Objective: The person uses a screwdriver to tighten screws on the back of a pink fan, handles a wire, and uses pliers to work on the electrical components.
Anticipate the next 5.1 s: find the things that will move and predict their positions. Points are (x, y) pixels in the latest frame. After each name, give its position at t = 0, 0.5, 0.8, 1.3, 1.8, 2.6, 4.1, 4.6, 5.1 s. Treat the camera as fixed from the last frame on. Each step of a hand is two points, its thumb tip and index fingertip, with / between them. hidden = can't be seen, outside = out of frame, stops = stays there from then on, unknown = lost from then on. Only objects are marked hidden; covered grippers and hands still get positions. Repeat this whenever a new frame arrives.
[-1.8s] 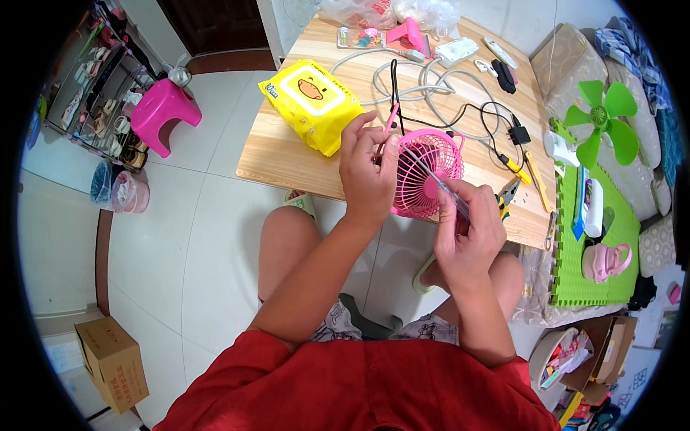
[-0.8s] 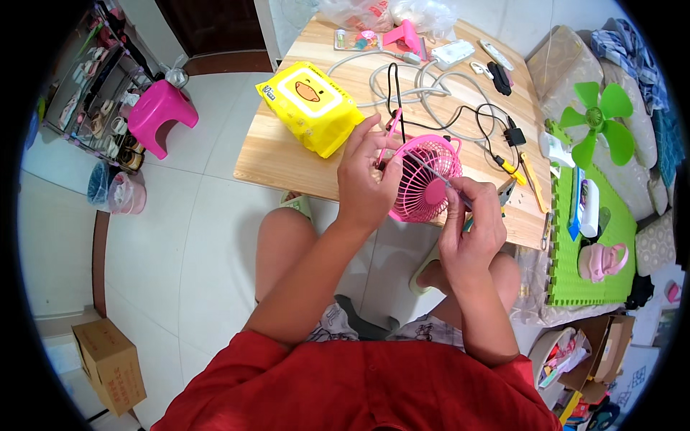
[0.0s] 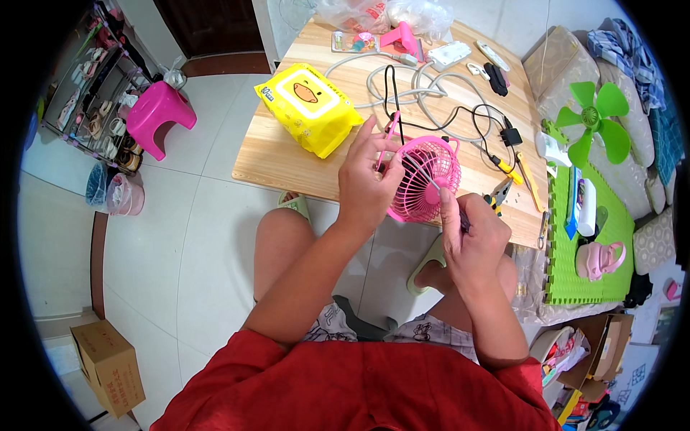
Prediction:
clear-handled screwdriver: (445, 196) (449, 186) (450, 188) (443, 182) (449, 180) (449, 180) (446, 177) (446, 171) (485, 171)
right hand: (440, 197)/(458, 197) (447, 192)/(462, 177) (446, 190)/(462, 180) (448, 194)/(464, 187) (441, 188)/(467, 182) (445, 184)/(466, 179) (446, 182)/(458, 173) (443, 174)/(462, 176) (483, 174)/(479, 187)

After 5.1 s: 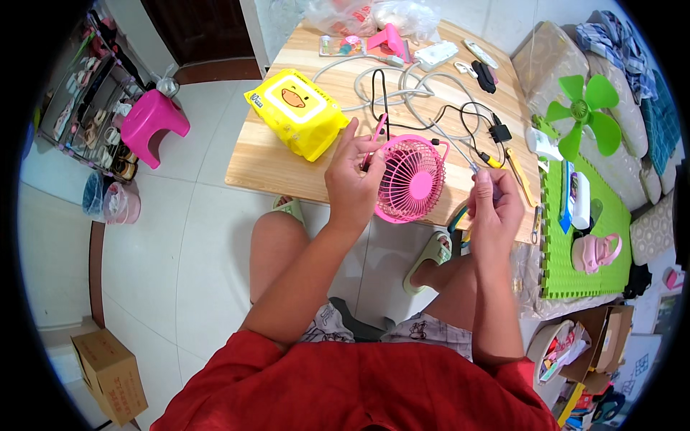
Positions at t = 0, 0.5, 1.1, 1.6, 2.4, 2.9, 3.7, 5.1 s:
pink desk fan: (408, 179) (420, 168) (425, 166) (429, 175) (426, 181) (425, 177) (435, 173) (412, 179)
clear-handled screwdriver: (474, 168) (459, 172) (464, 172) (473, 179) (484, 185) (472, 173) (484, 174) (532, 215)
left hand: (382, 150)/(381, 143) (399, 155)/(401, 135) (418, 172)/(419, 147) (407, 167)/(410, 146) (393, 170)/(383, 149) (403, 194)/(388, 152) (420, 147)/(421, 137) (381, 162)/(373, 160)
right hand: (472, 171)/(470, 184) (465, 175)/(452, 175) (471, 176)/(468, 175) (476, 181)/(480, 175) (482, 184)/(477, 172) (443, 184)/(456, 166) (449, 193)/(474, 160) (525, 213)/(527, 202)

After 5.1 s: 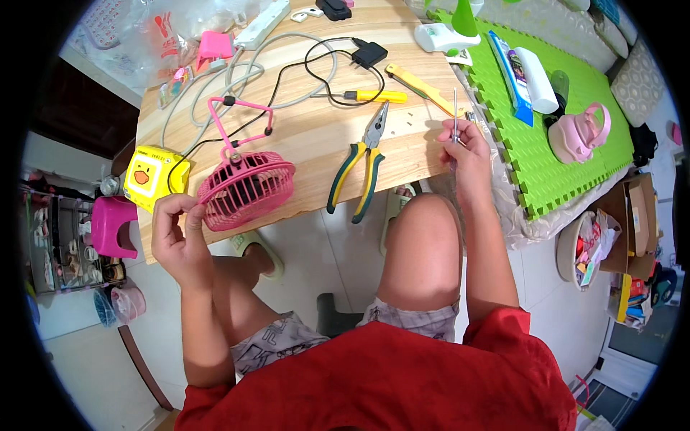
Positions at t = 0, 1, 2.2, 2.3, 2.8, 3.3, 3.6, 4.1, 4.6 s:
pink desk fan: (246, 190) (218, 190) (246, 153) (244, 153) (284, 170) (280, 178) (278, 176) (286, 173) (272, 164)
clear-handled screwdriver: (455, 129) (414, 121) (443, 122) (434, 123) (293, 100) (261, 99) (256, 101) (321, 97) (346, 117)
left hand: (199, 200)/(191, 203) (160, 198)/(161, 196) (199, 140)/(196, 147) (203, 138)/(202, 143) (243, 150)/(237, 145) (250, 144)/(250, 130) (242, 139)/(235, 126) (245, 151)/(244, 147) (239, 141)/(239, 139)
right hand: (443, 132)/(441, 116) (401, 129)/(401, 129) (421, 128)/(420, 130) (413, 129)/(412, 132) (275, 122)/(276, 124) (252, 124)/(252, 124) (250, 128)/(248, 126) (291, 122)/(293, 120) (303, 119)/(308, 116)

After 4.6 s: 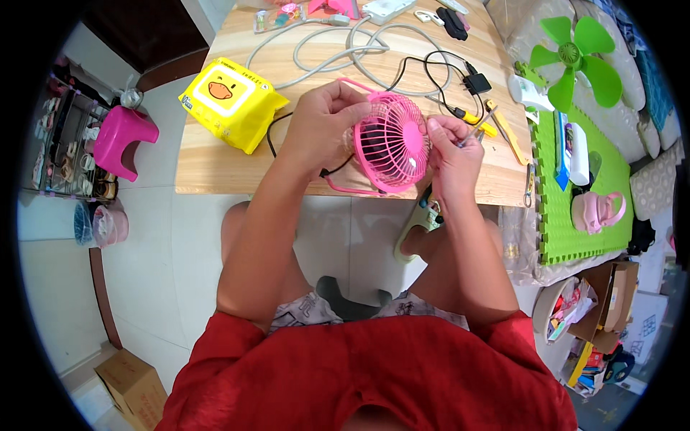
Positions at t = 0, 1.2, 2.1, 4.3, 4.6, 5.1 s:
pink desk fan: (388, 142) (415, 134) (391, 128) (388, 135) (397, 136) (387, 137)
clear-handled screwdriver: (470, 135) (486, 130) (462, 116) (450, 124) (465, 120) (442, 96)
left hand: (368, 106)/(366, 104) (415, 122)/(413, 116) (361, 112)/(355, 106) (365, 111)/(361, 111) (375, 126)/(372, 126) (360, 115)/(354, 110)
right hand: (433, 117)/(435, 116) (445, 107)/(445, 104) (411, 100)/(413, 94) (426, 124)/(430, 123) (431, 117)/(437, 114) (410, 98)/(408, 95)

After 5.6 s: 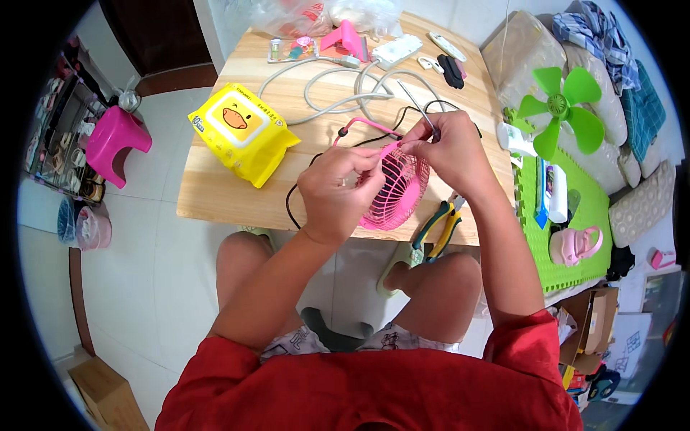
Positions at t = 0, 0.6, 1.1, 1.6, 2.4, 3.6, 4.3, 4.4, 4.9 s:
clear-handled screwdriver: (427, 120) (421, 113) (421, 117) (418, 118) (418, 114) (419, 119) (414, 126) stops

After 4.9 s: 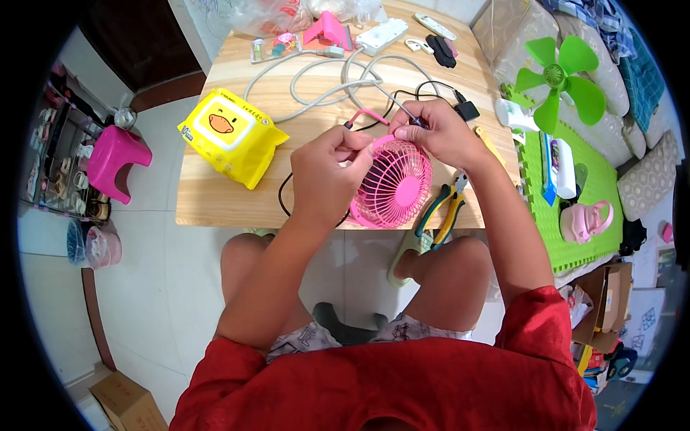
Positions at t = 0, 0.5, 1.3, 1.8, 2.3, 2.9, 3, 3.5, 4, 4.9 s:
pink desk fan: (390, 181) (385, 181) (366, 151) (354, 152) (355, 157) (365, 166) (366, 165) (364, 165) (365, 167) (368, 160)
clear-handled screwdriver: (408, 113) (451, 139) (420, 143) (399, 143) (404, 139) (401, 131) (400, 129) (401, 128) (405, 131) (392, 167)
left hand: (367, 145)/(363, 141) (358, 141)/(352, 141) (367, 153)/(366, 150) (338, 144)/(335, 138) (346, 142)/(336, 141) (358, 147)/(346, 150) (359, 147)/(347, 150) (360, 150)/(348, 152) (362, 154)/(349, 156) (347, 150)/(349, 140)
right hand: (396, 134)/(394, 132) (438, 149)/(438, 157) (404, 135)/(397, 141) (383, 151)/(377, 144) (385, 146)/(380, 144) (374, 148)/(378, 140) (373, 145)/(376, 138) (368, 142)/(373, 138) (371, 140)/(375, 141) (361, 166)/(376, 158)

